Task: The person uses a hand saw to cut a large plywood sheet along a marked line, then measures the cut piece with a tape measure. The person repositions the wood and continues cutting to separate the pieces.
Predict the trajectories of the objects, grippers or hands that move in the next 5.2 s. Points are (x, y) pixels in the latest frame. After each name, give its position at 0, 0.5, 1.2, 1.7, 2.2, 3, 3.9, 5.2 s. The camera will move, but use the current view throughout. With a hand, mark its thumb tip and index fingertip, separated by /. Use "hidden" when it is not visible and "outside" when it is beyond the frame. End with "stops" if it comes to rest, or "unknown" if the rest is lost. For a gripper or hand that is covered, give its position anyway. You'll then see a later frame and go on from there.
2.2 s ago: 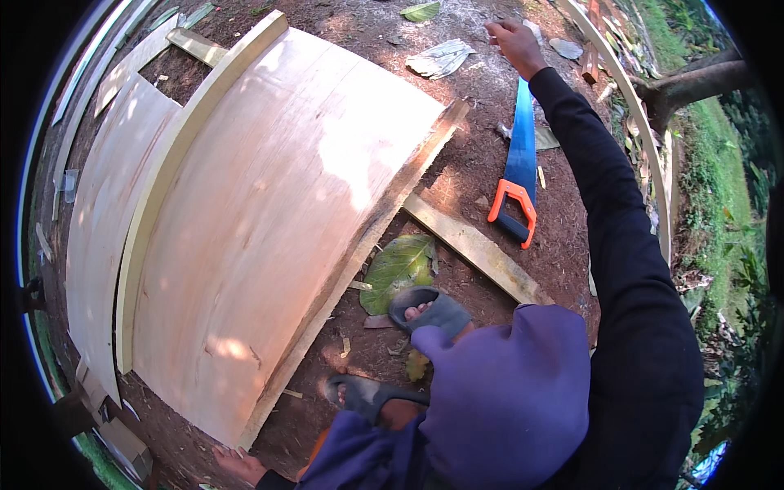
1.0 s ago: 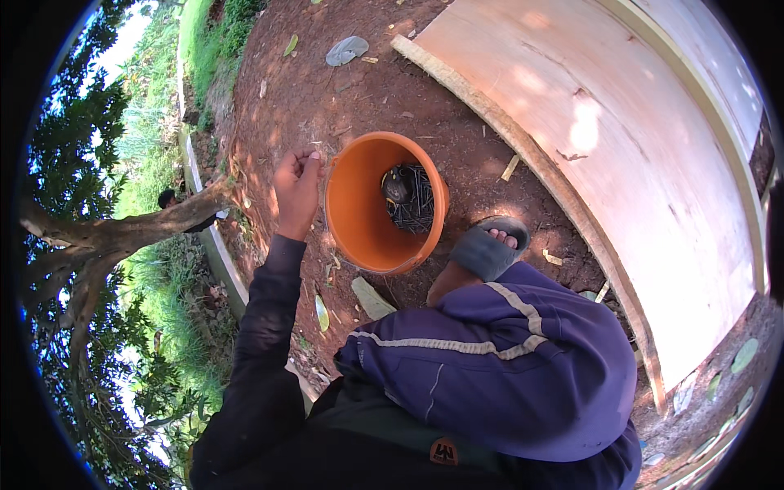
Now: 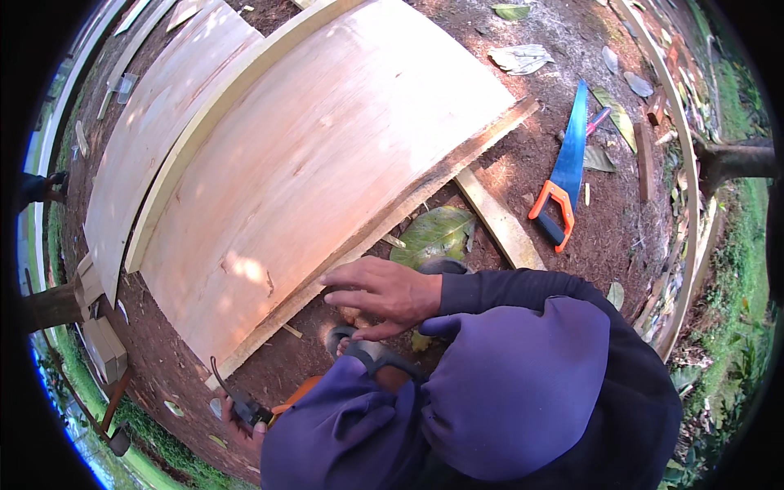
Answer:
yellow and black tape measure: (250, 413) (378, 314) (476, 290) (582, 219) (598, 167) (603, 162) (604, 172) (341, 330)
left hand: (249, 414)/(229, 385) (358, 306)/(358, 288) (211, 277)/(201, 265) (253, 46)/(259, 48) (395, 3)/(392, 5) outside outside (224, 134)/(231, 134)
right hand: (358, 333)/(332, 300) (380, 332)/(360, 294) (473, 307)/(453, 282) (567, 260)/(568, 246) (601, 234)/(601, 227) (598, 226)/(598, 219) (596, 225)/(595, 216) (351, 330)/(359, 316)

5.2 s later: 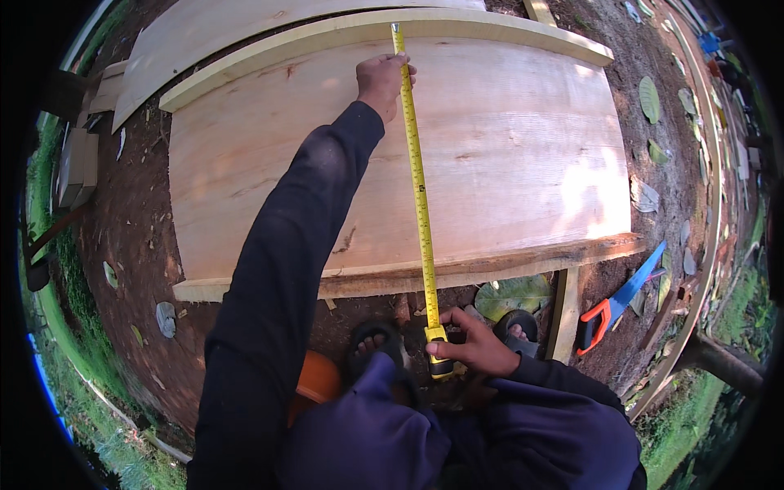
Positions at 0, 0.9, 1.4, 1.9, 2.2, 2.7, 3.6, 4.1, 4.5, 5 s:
yellow and black tape measure: (439, 350) (440, 347) (439, 348) (443, 341) (430, 341) (372, 337) (220, 352) (183, 311) (181, 300) (181, 301)
left hand: (403, 55)/(408, 62) (405, 51)/(406, 53) (405, 51)/(406, 54) (430, 104)/(433, 112) (424, 250)/(429, 253) (346, 289)/(360, 284) (209, 318)/(215, 323) (182, 296)/(185, 301) (179, 285)/(181, 288) (180, 285)/(178, 291)
right hand: (428, 348)/(431, 334) (428, 349)/(434, 332) (426, 348)/(433, 330) (431, 341)/(429, 314) (422, 334)/(419, 316) (357, 314)/(364, 296) (383, 213)/(361, 169) (369, 220)/(344, 168) (370, 219)/(342, 168) (366, 218)/(338, 171)

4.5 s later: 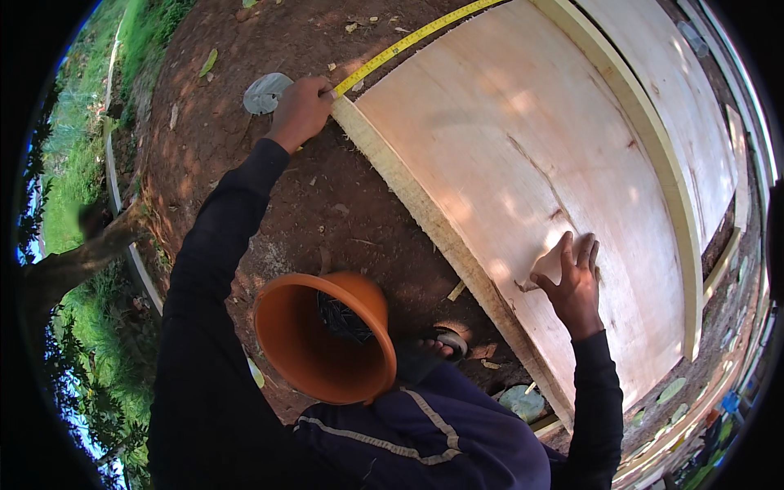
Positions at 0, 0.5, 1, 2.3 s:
yellow and black tape measure: (314, 105) (312, 106) (389, 259) (310, 119)
left hand: (333, 94)/(327, 97) (333, 94)/(323, 95) (408, 250)/(400, 248) (324, 107)/(316, 110)
right hand: (537, 278)/(570, 233) (537, 275)/(567, 232) (516, 218)/(499, 220) (525, 240)/(554, 213)

